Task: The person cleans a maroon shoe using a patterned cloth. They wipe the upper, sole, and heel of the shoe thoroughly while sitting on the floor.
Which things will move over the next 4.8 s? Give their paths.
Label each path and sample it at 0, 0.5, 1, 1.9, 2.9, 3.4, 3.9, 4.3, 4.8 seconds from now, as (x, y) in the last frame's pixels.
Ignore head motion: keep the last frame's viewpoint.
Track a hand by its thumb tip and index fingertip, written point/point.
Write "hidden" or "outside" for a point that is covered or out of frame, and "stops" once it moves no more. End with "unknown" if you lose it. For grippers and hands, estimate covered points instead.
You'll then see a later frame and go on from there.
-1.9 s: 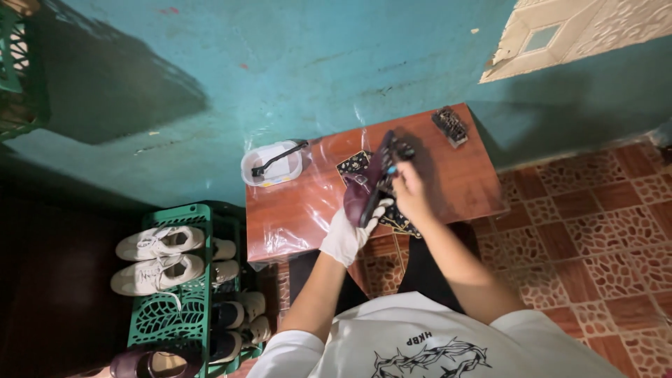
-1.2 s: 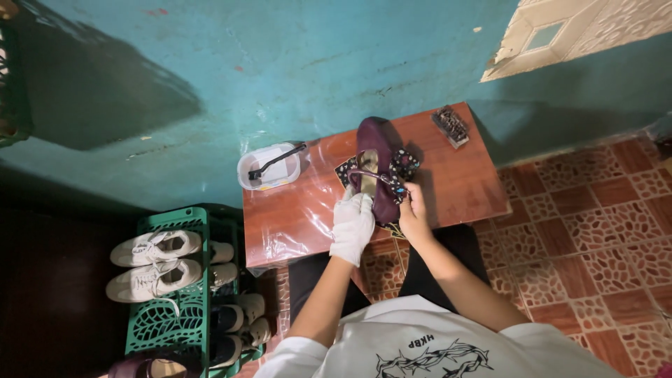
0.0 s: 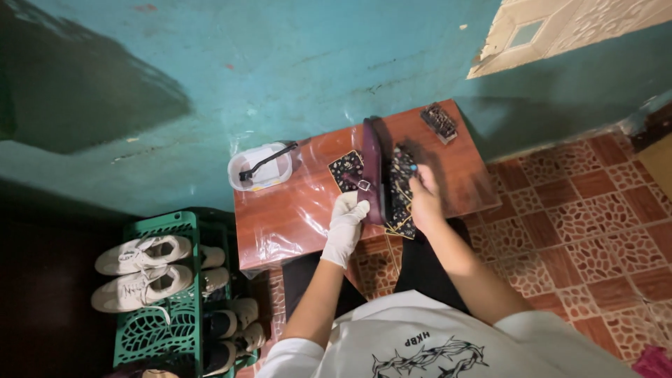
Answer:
maroon strap shoe: (371, 175) (366, 175) (373, 175) (362, 176) (372, 197) stops
black floral patterned cloth: (396, 189) (393, 190) (378, 179) (392, 193) (392, 176) (380, 180) (382, 192) (393, 187) (381, 186)
left hand: (369, 204)/(364, 195) (396, 233)/(347, 173) (395, 233)/(362, 179) (390, 224)/(343, 180) (369, 227)/(355, 199) (363, 226)/(352, 201) (366, 228)/(351, 201) (369, 230)/(351, 202) (373, 229)/(353, 201)
right hand: (412, 179)/(410, 170) (403, 181)/(399, 173) (385, 192)/(381, 185) (403, 185)/(401, 170) (391, 179)/(383, 170) (378, 199)/(371, 196) (387, 202)/(381, 192) (393, 199)/(379, 197) (379, 208)/(366, 211)

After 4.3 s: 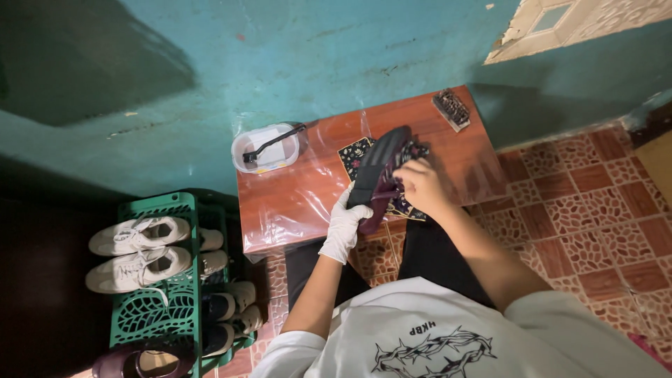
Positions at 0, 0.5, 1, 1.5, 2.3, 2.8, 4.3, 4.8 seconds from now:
right hand: (402, 183)/(389, 180) (389, 191)/(376, 194) (393, 192)/(380, 198) (406, 180)/(393, 185) (400, 192)/(385, 195) (398, 190)/(382, 191) (406, 195)/(391, 193) (417, 186)/(401, 183)

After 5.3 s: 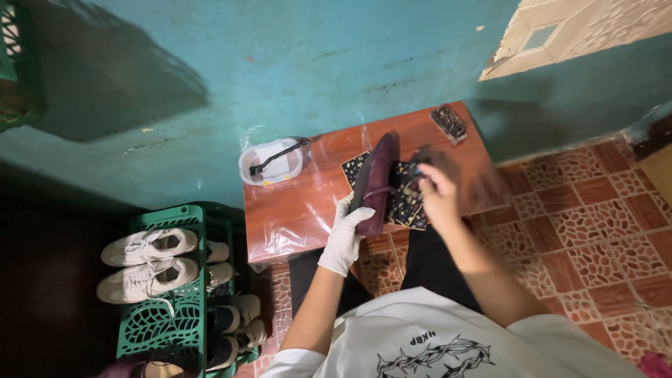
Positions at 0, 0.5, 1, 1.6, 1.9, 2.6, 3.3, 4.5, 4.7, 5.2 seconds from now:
maroon strap shoe: (375, 185) (375, 185) (382, 193) (379, 194) (376, 208) (357, 194) (365, 181) (357, 178) (356, 181) (360, 196)
black floral patterned cloth: (404, 191) (402, 191) (409, 188) (408, 185) (418, 184) (399, 184) (401, 181) (391, 179) (399, 185) (393, 190)
left hand: (377, 210)/(361, 195) (373, 216)/(365, 198) (379, 221)/(363, 199) (365, 221)/(364, 198) (345, 232)/(354, 223) (334, 214)/(355, 220) (360, 200)/(354, 197) (342, 197)/(362, 203) (339, 201)/(359, 208) (337, 212)/(361, 224)
right hand: (421, 181)/(418, 166) (407, 176)/(398, 166) (424, 157)/(416, 142) (423, 159)/(415, 144) (442, 152)/(446, 141) (410, 177)/(404, 168) (404, 191)/(390, 181) (377, 201)/(366, 191) (418, 173)/(416, 159) (397, 165)/(400, 154)

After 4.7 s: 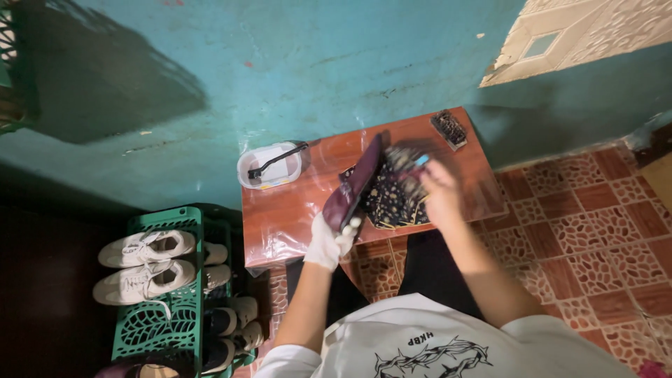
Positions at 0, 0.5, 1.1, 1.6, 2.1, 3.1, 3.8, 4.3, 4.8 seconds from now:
maroon strap shoe: (354, 185) (357, 200) (361, 200) (363, 199) (361, 198) (373, 175) (364, 173) (363, 174) (349, 175)
left hand: (336, 205)/(357, 211) (334, 216)/(358, 227) (341, 220)/(360, 230) (348, 220)/(366, 228) (348, 221)/(363, 227) (373, 215)/(368, 196) (363, 195)/(362, 200) (364, 195)/(361, 201) (331, 199)/(327, 199)
right hand: (415, 178)/(413, 164) (395, 169)/(397, 158) (387, 185)/(390, 178) (385, 192)/(390, 187) (389, 168)/(391, 165) (391, 201)/(388, 193) (384, 206)/(374, 199) (404, 186)/(402, 175) (387, 203)/(379, 192)

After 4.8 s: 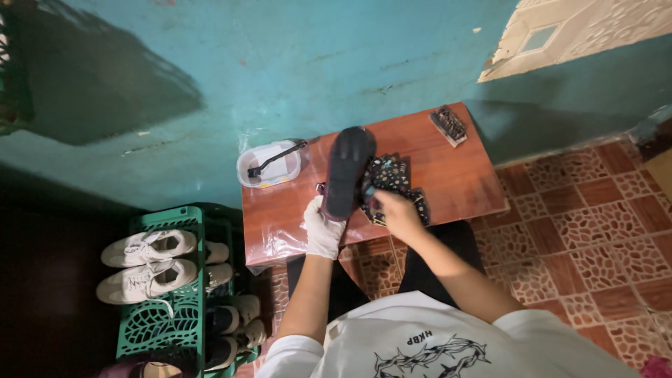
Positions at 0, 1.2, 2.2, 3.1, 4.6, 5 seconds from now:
maroon strap shoe: (345, 173) (351, 192) (356, 198) (357, 203) (372, 179) (380, 182)
black floral patterned cloth: (390, 186) (391, 179) (392, 173) (386, 170) (398, 187) (399, 184)
left hand: (328, 198)/(325, 198) (327, 202)/(328, 199) (334, 207)/(329, 203) (336, 209)/(330, 208) (365, 197)/(361, 205) (378, 207)/(377, 221)
right hand: (384, 201)/(377, 190) (391, 180)/(381, 159) (389, 180)/(375, 156) (382, 194)/(363, 177) (407, 182)/(400, 173) (401, 173)/(389, 163)

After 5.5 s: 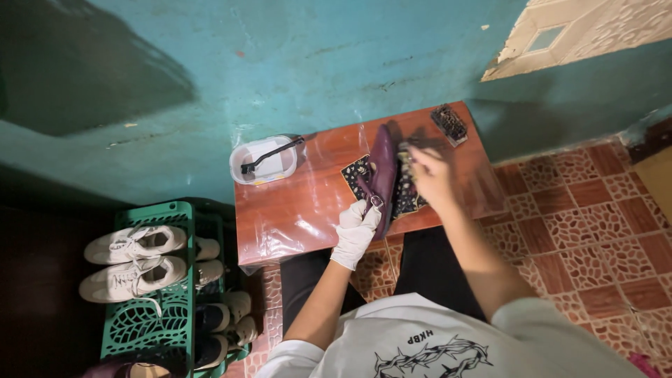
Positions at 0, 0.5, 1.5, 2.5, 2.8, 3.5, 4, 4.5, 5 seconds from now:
maroon strap shoe: (382, 180) (376, 181) (370, 179) (379, 178) (377, 174) (374, 177) (369, 174) (325, 173) (346, 169)
left hand: (378, 206)/(377, 218) (372, 204)/(370, 210) (343, 184)/(351, 180) (356, 191)/(366, 190) (355, 190)/(367, 189) (351, 189)/(359, 190) (377, 207)/(350, 178) (329, 198)/(318, 188) (347, 201)/(328, 181)
right hand: (413, 165)/(408, 151) (399, 208)/(387, 206) (425, 184)/(422, 168) (391, 202)/(379, 195) (405, 203)/(390, 197) (407, 196)/(396, 184) (421, 187)/(434, 164) (385, 202)/(389, 173) (405, 198)/(423, 183)

